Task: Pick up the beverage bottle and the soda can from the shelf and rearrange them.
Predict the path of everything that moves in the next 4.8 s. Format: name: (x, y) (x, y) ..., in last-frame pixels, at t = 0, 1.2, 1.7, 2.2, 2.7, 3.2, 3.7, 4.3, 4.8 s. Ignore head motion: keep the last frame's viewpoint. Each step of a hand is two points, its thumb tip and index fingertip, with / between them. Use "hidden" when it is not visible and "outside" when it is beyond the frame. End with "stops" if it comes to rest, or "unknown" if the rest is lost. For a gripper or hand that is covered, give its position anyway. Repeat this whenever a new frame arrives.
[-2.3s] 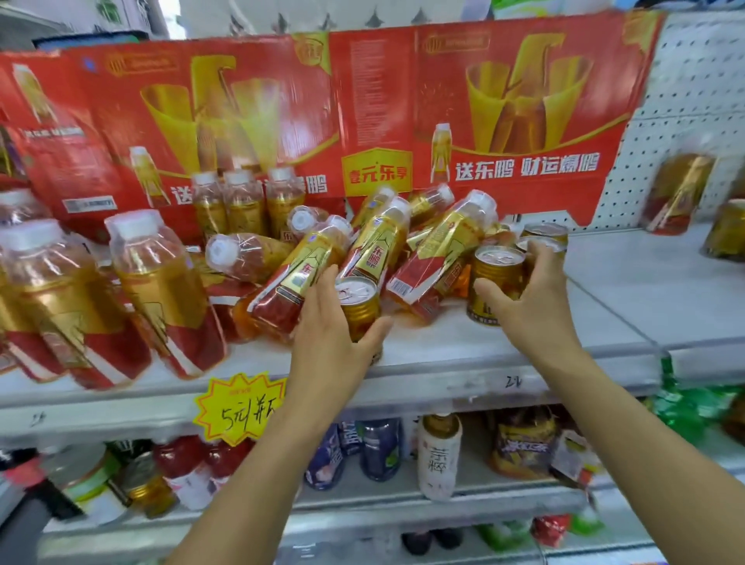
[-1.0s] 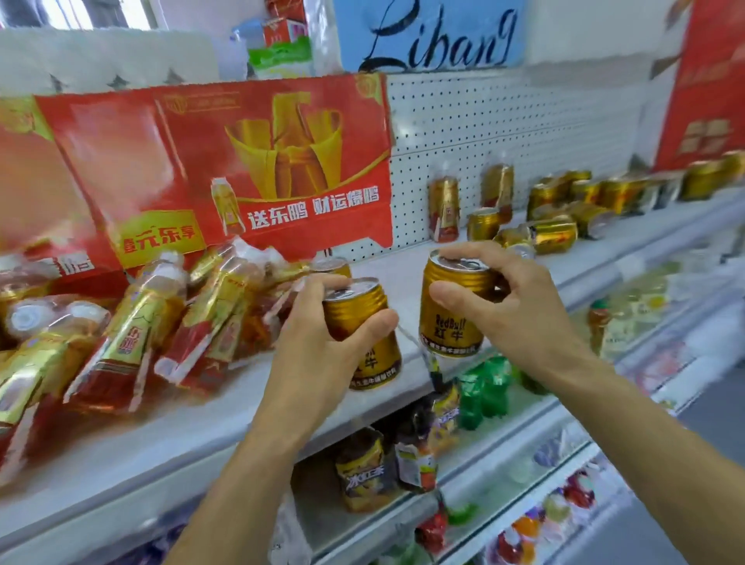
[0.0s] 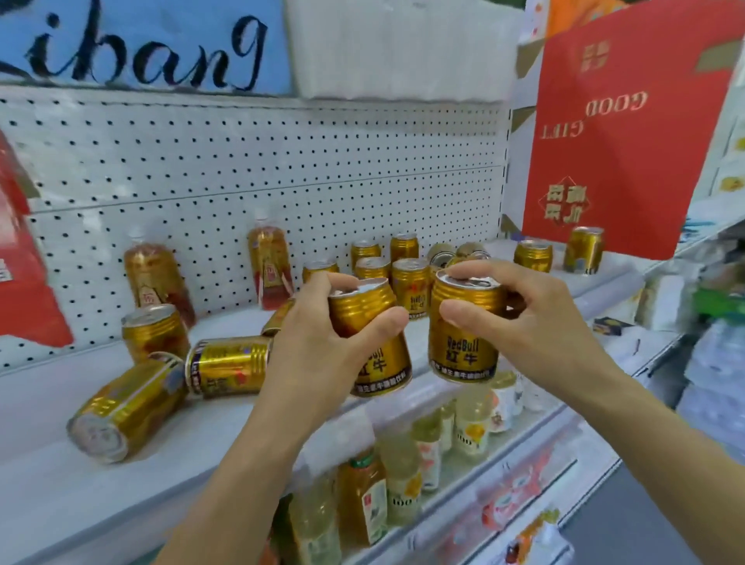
gold Red Bull can: (372, 338) (417, 314) (409, 326) (409, 326) (409, 326) (409, 326) (409, 326) hidden hidden
gold Red Bull can: (466, 326) (458, 302) (455, 308) (455, 308) (455, 308) (455, 308) (455, 308) hidden hidden
gold and red drink bottle: (157, 277) (157, 277) (157, 277) (160, 282) (162, 285) (122, 224) outside hidden hidden
gold and red drink bottle: (269, 261) (269, 261) (269, 261) (270, 262) (265, 262) (237, 214) (156, 327) hidden hidden
left hand: (404, 311)/(364, 283) (448, 303)/(409, 280) (342, 258)/(293, 223) (181, 247)/(125, 212) (180, 259)/(136, 246) (150, 187)/(82, 159) outside unknown
right hand: (451, 304)/(448, 273) (455, 295)/(443, 266) (366, 227)/(353, 188) (246, 236)/(280, 206) (235, 250)/(261, 228) (193, 191)/(231, 161) outside/(117, 222) unknown

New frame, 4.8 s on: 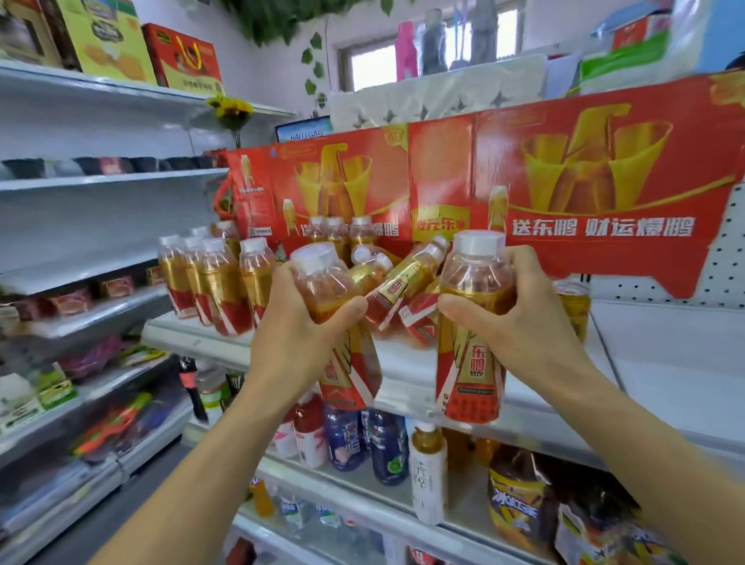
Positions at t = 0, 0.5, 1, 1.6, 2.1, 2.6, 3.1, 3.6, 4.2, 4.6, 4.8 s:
gold and red drink bottle: (335, 328) (360, 302) (360, 302) (358, 303) (358, 303) (358, 303) hidden hidden hidden hidden hidden
gold and red drink bottle: (474, 326) (458, 307) (456, 309) (459, 305) (459, 305) (459, 305) (459, 305) hidden hidden hidden hidden
gold Red Bull can: (542, 324) (542, 324) (542, 324) (542, 324) (544, 316) (564, 317) outside hidden hidden hidden hidden
gold Red Bull can: (572, 309) (572, 309) (572, 309) (572, 309) (571, 311) (613, 306) outside hidden hidden hidden hidden
left hand: (363, 292)/(316, 270) (385, 285)/(349, 258) (382, 285)/(350, 253) (497, 345)/(489, 305) (571, 324)/(527, 283) (584, 320)/(547, 283) outside/(739, 281) outside unknown
right hand: (440, 299)/(477, 265) (426, 288)/(466, 262) (422, 291)/(465, 258) (546, 331)/(563, 298) (560, 312)/(555, 269) (595, 307)/(594, 268) outside unknown

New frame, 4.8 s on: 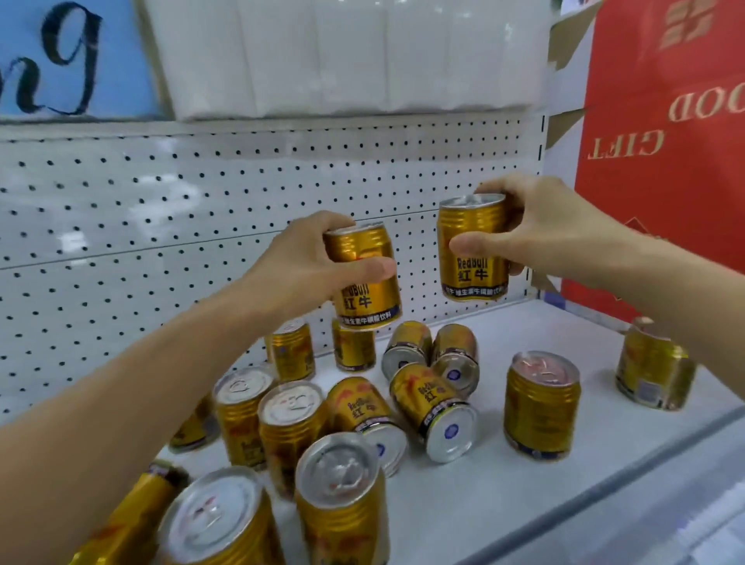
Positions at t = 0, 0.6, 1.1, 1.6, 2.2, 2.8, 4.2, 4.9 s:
gold Red Bull can: (363, 276) (500, 290) (492, 310) (491, 301) stops
gold Red Bull can: (473, 247) (547, 271) (538, 300) (555, 302) stops
gold Red Bull can: (406, 350) (406, 350) (406, 350) (406, 350) (397, 355) (413, 334) (353, 332) (353, 332)
gold Red Bull can: (455, 359) (455, 359) (455, 359) (455, 359) (455, 364) (510, 329) (430, 329) (430, 329)
gold Red Bull can: (367, 422) (367, 422) (367, 422) (367, 422) (367, 422) (367, 422) (368, 427) (380, 409)
gold Red Bull can: (433, 410) (433, 410) (433, 410) (433, 410) (433, 410) (433, 410) (439, 416) (465, 387)
left hand: (393, 258)/(364, 220) (513, 291)/(485, 271) (500, 314)/(475, 290) (449, 293)/(420, 274) (428, 336)/(395, 325) (449, 332)/(425, 311) (375, 370)/(334, 385) (399, 370)/(373, 372)
right hand: (453, 239)/(470, 187) (527, 280)/(513, 253) (528, 310)/(509, 285) (504, 262)/(484, 225) (475, 365)/(430, 344) (521, 333)/(491, 306) (393, 390)/(429, 379) (451, 392)/(430, 345)

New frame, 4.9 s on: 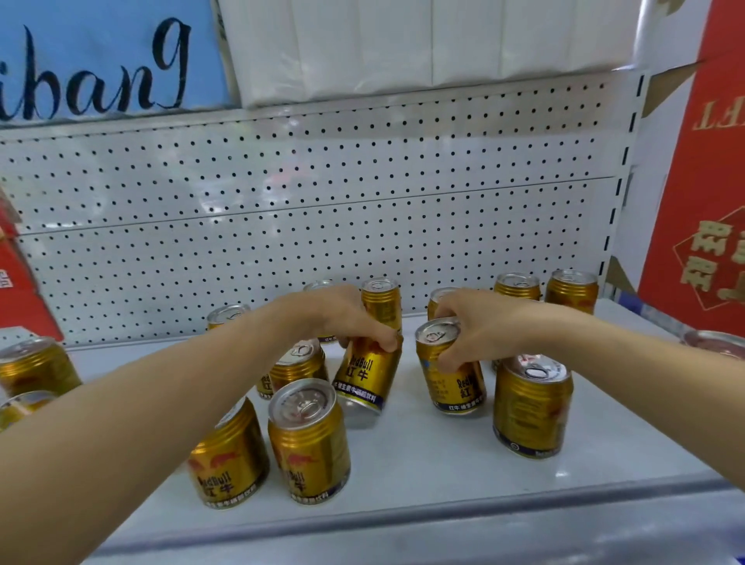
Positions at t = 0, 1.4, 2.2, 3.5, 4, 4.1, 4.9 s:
gold Red Bull can: (368, 370) (370, 340) stops
gold Red Bull can: (451, 367) (288, 372) (288, 372) (288, 372) (288, 372) (288, 372) hidden
gold Red Bull can: hidden (137, 392) (137, 392) (132, 383) (133, 378) (136, 378) (93, 381)
gold Red Bull can: hidden (95, 435) (155, 427) (159, 388) (164, 395) (163, 395) (38, 399)
left hand: (397, 341)/(374, 339) (57, 406)/(70, 368) (123, 404)/(112, 383) (119, 404)/(114, 360) (130, 376)/(148, 323) (134, 374)/(151, 323) outside/(42, 318)
right hand: (435, 369)/(433, 324) (92, 366)/(88, 343) (190, 437)/(177, 385) (159, 408)/(181, 351) (158, 419)/(175, 358) (155, 419)/(171, 358) outside/(41, 362)

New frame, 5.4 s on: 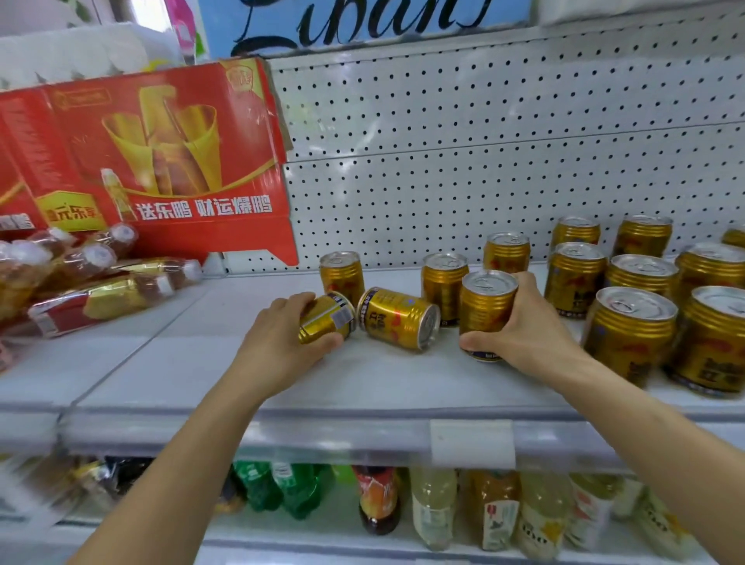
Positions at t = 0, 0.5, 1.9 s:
gold Red Bull can: (398, 318) (393, 316) (380, 314)
left hand: (336, 336)/(313, 296) (331, 355)/(295, 313) (328, 333)/(296, 289)
right hand: (456, 338)/(498, 281) (384, 341)/(405, 276) (367, 298)/(364, 263)

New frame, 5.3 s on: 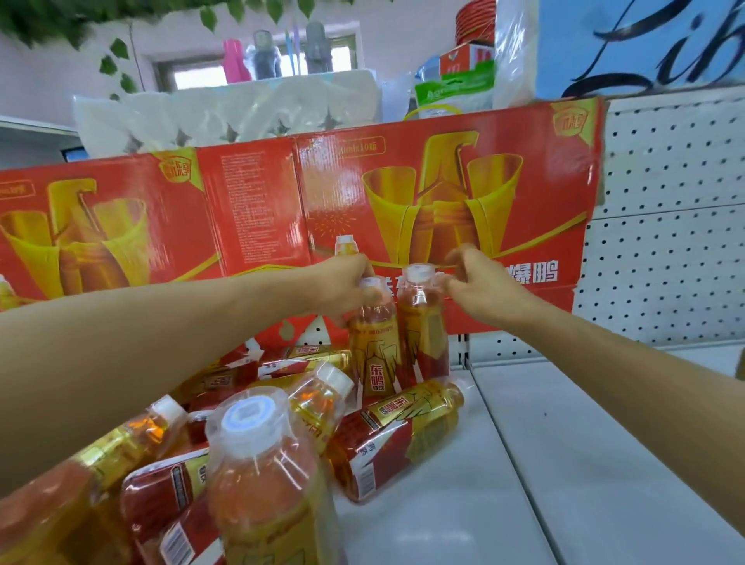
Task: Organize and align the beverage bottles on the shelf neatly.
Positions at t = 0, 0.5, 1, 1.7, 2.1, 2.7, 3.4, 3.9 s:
gold and red drink bottle: (268, 489) (268, 489) (268, 489) (268, 489) (294, 527) (476, 402) (478, 390) (476, 387)
gold and red drink bottle: (375, 344) (377, 348) (379, 352) (350, 380) stops
gold and red drink bottle: (423, 326) (410, 335) stops
gold and red drink bottle: (396, 433) (398, 432) (448, 362) (440, 372) (445, 349) stops
gold and red drink bottle: (297, 425) (297, 425) (297, 425) (297, 425) (297, 425) (288, 474) (397, 395) (397, 392)
right hand: (434, 275)/(442, 257) (440, 362)/(450, 387) (410, 292)/(410, 284) (393, 303)/(404, 254) (208, 537)/(229, 386) (436, 375)/(460, 299) (447, 365)/(464, 287) (460, 380)/(496, 280)

